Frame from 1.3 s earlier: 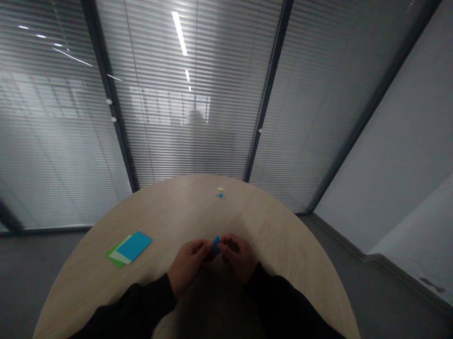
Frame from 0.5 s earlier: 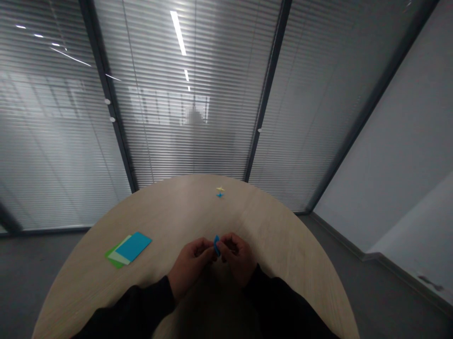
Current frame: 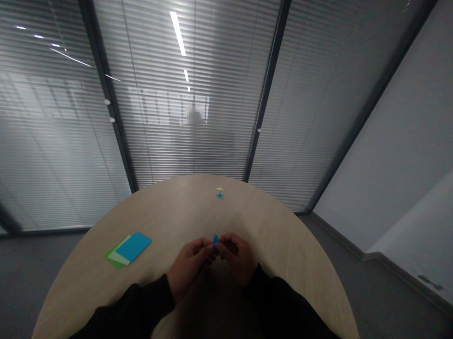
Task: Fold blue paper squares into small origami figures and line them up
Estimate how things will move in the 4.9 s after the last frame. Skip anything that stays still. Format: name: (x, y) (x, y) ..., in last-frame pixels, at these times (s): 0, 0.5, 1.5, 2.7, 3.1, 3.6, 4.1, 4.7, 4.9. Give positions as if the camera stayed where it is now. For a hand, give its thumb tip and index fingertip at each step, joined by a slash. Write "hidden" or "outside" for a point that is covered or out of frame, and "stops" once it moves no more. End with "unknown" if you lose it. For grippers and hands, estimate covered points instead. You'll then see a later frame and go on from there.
left hand: (216, 246)/(216, 253) (219, 248)/(217, 252) (217, 245)/(218, 251) (215, 245)/(216, 242) stops

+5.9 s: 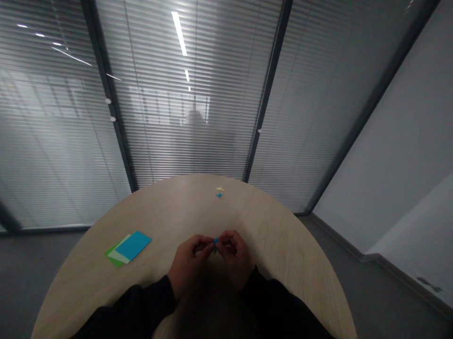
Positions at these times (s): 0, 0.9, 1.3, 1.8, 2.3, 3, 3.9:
right hand: (217, 242)/(220, 240) (215, 246)/(214, 244) (214, 248)/(214, 249) (215, 245)/(213, 249) (216, 246)/(214, 244) (219, 245)/(216, 247) (215, 247)/(218, 239)

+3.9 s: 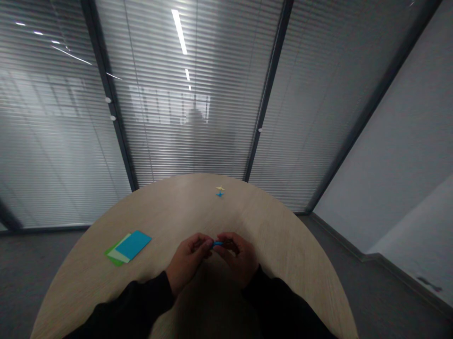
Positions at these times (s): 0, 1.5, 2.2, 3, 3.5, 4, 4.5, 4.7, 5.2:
left hand: (213, 241)/(214, 246) (216, 250)/(215, 245) (216, 251)/(219, 246) (214, 247)/(215, 248) stops
right hand: (215, 247)/(218, 238) (219, 249)/(219, 243) (222, 248)/(219, 243) (221, 250)/(220, 251) (220, 248)/(218, 248) (219, 249)/(219, 247) (216, 251)/(217, 252) stops

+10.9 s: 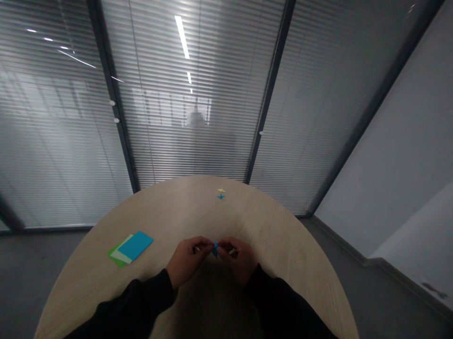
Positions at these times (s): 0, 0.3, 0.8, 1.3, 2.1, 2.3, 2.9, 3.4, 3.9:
folded blue origami figure: (215, 249) (215, 249) (213, 245) (214, 250) (224, 205) (223, 202) (225, 198) stops
left hand: (212, 245)/(214, 248) (212, 247)/(216, 248) (211, 244)/(215, 244) (213, 249)/(216, 248) (206, 250)/(213, 247) (207, 251)/(214, 249) (208, 252)/(215, 253) (203, 248)/(212, 248) (207, 255)/(209, 238)
right hand: (218, 249)/(216, 247) (217, 251)/(215, 250) (216, 250)/(213, 246) (216, 250)/(216, 251) (229, 204)/(227, 205) (228, 201)/(226, 202) (230, 199)/(229, 201) (241, 200)/(237, 204) (213, 263)/(217, 240)

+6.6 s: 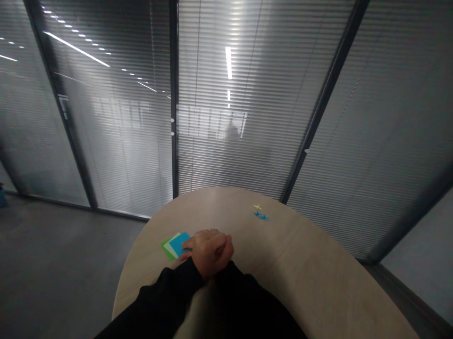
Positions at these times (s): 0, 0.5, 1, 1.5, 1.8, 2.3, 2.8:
blue paper square: hidden hidden (204, 238) (261, 257) (258, 259) (254, 265) (257, 266)
left hand: (228, 237)/(220, 256) (230, 240)/(223, 259) (234, 258)/(227, 273) (241, 246)/(241, 245) (254, 260)/(252, 266) (246, 285)/(246, 241) (250, 270)/(249, 254)

